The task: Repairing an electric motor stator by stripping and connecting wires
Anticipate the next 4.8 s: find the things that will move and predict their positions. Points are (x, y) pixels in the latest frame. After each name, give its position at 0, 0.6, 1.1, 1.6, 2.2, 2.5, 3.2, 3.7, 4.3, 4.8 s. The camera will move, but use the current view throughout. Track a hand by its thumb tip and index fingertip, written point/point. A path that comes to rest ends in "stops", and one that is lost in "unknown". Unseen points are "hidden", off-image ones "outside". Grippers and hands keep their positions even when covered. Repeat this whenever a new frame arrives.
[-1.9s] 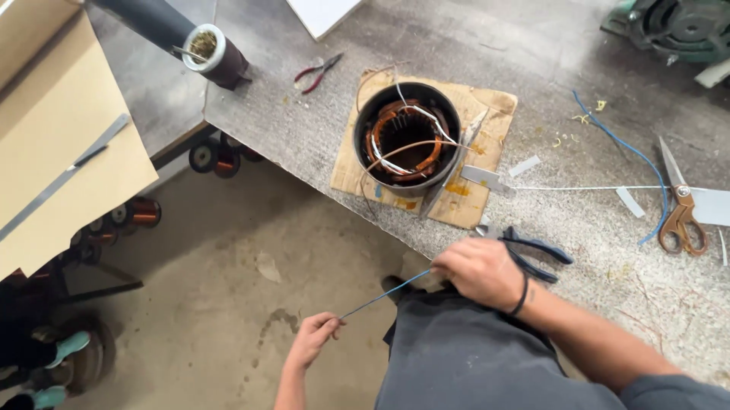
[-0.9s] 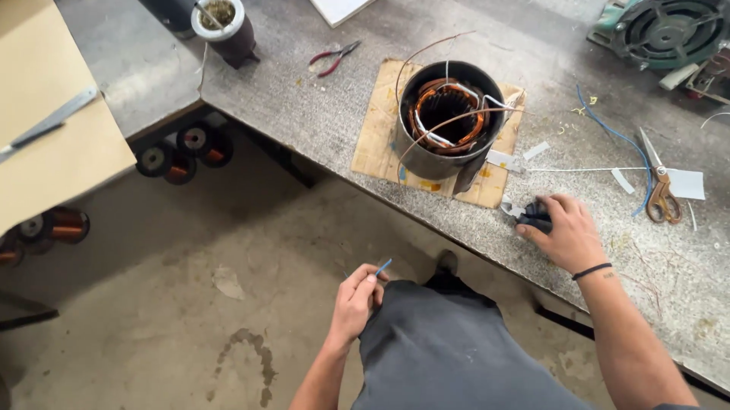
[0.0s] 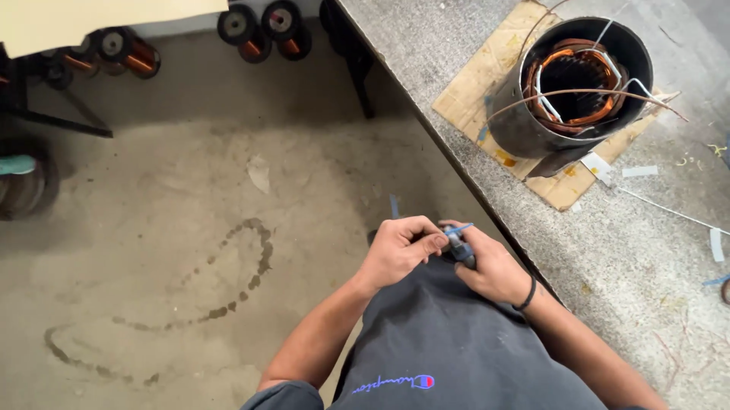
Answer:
blue insulated wire: (401, 225) (370, 233) (363, 252) (402, 256) (393, 258) (390, 255) (391, 256) (355, 258) (298, 308) (248, 380)
blue-handled cutting pliers: (461, 248) (449, 250) (450, 259) (451, 260) (449, 258) (447, 256) (449, 255) (447, 254) (384, 279) (300, 329)
left hand: (446, 236)/(444, 243) (437, 251)/(435, 254) (439, 264)/(437, 266) (433, 274)/(438, 274) (431, 278)/(433, 280) (433, 275)/(433, 279) (433, 275)/(435, 274) (426, 272)/(431, 270) (354, 309)/(353, 317) (278, 371)/(288, 363)
right hand: (459, 270)/(445, 223) (439, 263)/(436, 226) (442, 272)/(434, 236) (439, 275)/(434, 223) (429, 270)/(427, 222) (429, 260)/(423, 218) (428, 257)/(427, 227) (431, 260)/(422, 222) (369, 299)/(369, 294) (298, 348)/(289, 344)

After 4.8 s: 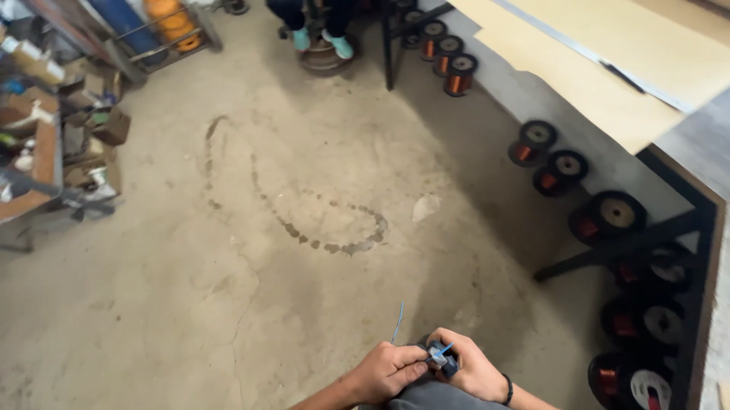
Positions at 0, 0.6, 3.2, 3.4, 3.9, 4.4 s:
blue insulated wire: (395, 338) (372, 343) outside (577, 402) outside outside
blue-handled cutting pliers: (441, 358) (426, 351) hidden outside stops
left hand: (424, 367)/(430, 370) (401, 367)/(405, 374) outside outside outside outside
right hand: (436, 369)/(436, 358) (412, 356)/(419, 343) outside outside outside outside

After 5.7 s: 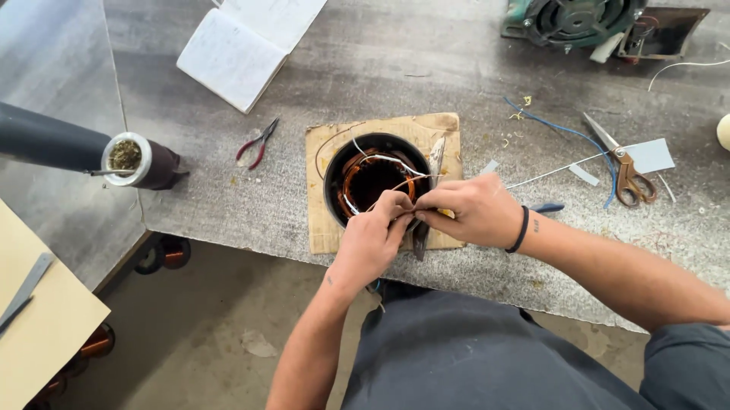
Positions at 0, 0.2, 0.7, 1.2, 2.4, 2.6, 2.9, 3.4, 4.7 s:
blue insulated wire: (374, 279) (373, 281) (387, 242) (383, 244) (368, 278) (385, 249) (389, 252) (391, 249) (398, 244)
left hand: (409, 216)/(410, 204) (416, 214)/(419, 205) (422, 212)/(422, 210) (422, 213)/(423, 208) (422, 210)/(424, 208) (424, 212)/(424, 215) (420, 214)/(425, 218) (422, 214)/(425, 217) (425, 215)/(427, 214)
right hand: (420, 212)/(419, 207) (427, 208)/(425, 202) (434, 204)/(435, 207) (443, 214)/(443, 192) (430, 204)/(432, 205) (434, 210)/(434, 207) (441, 213)/(442, 223) (436, 216)/(438, 209) (437, 220)/(440, 200)

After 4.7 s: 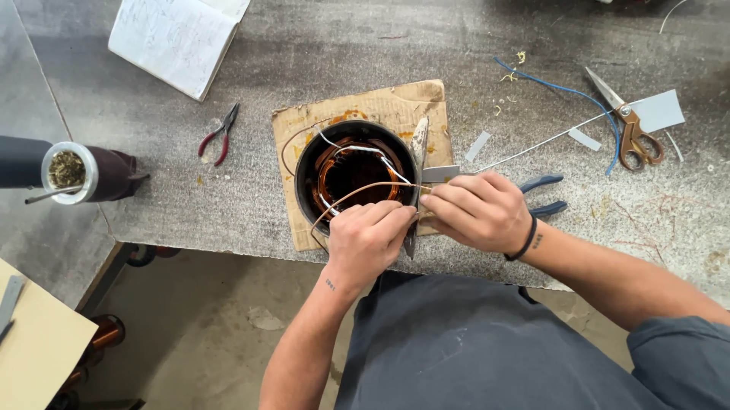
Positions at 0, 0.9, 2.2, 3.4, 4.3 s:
blue insulated wire: (382, 251) (384, 244) (387, 246) (392, 240) (394, 241)
right hand: (424, 221)/(426, 198) (429, 210)/(432, 230) (437, 214)/(431, 228) (441, 208)/(442, 205) (523, 207)/(531, 188)

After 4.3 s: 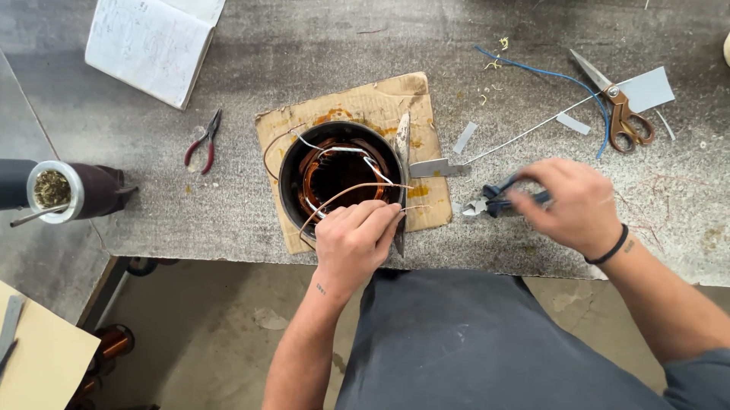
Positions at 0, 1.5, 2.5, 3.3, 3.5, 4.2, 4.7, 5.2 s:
blue insulated wire: (376, 241) (386, 277) (395, 277) (395, 282) (393, 282) (408, 282) (408, 290) (398, 291)
blue-handled cutting pliers: (504, 199) (431, 208) (490, 204) (614, 201) stops
flat metal blade: (437, 169) (437, 169) (437, 169) (437, 169) (434, 167) (606, 174) (727, 182) (584, 151)
left hand: (400, 209)/(394, 211) (409, 197)/(410, 190) (414, 203)/(412, 193) (397, 216)/(393, 199) (395, 211)/(394, 192) (406, 215)/(405, 202) (406, 214)/(405, 205) (396, 215)/(397, 204)
right hand: (509, 196)/(516, 177) (439, 231)/(423, 183) (482, 217)/(487, 190) (528, 195)/(537, 162) (463, 170)/(460, 151) (621, 194)/(629, 188) outside (627, 160)/(632, 156)

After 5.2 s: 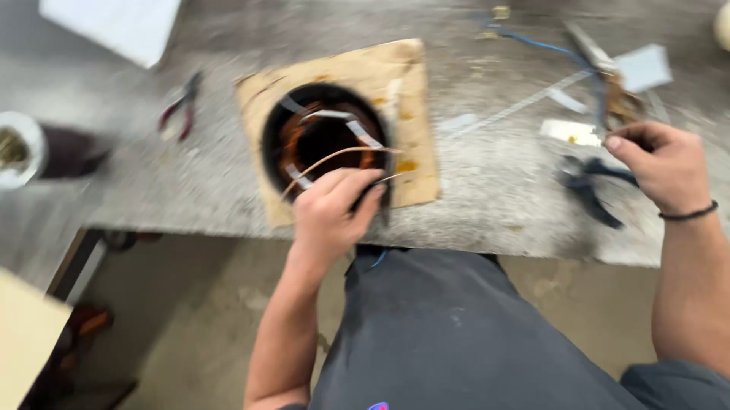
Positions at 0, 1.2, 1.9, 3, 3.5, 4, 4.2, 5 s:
blue insulated wire: (378, 260) (348, 278) (354, 242) stops
blue insulated wire: (570, 54) (570, 54) (570, 54) (570, 54) (570, 54) (570, 54) (570, 54) (559, 42)
flat metal blade: (571, 132) (525, 128) stops
left hand: (379, 185)/(381, 174) (378, 188)/(378, 186) (280, 240)/(273, 229) (399, 238)/(399, 210) (305, 239)/(308, 233) (292, 193)/(291, 184) (301, 206)/(299, 195) (282, 195)/(276, 207)
right hand: (613, 142)/(618, 139) (409, 170)/(412, 178) (432, 233)/(427, 227) unknown

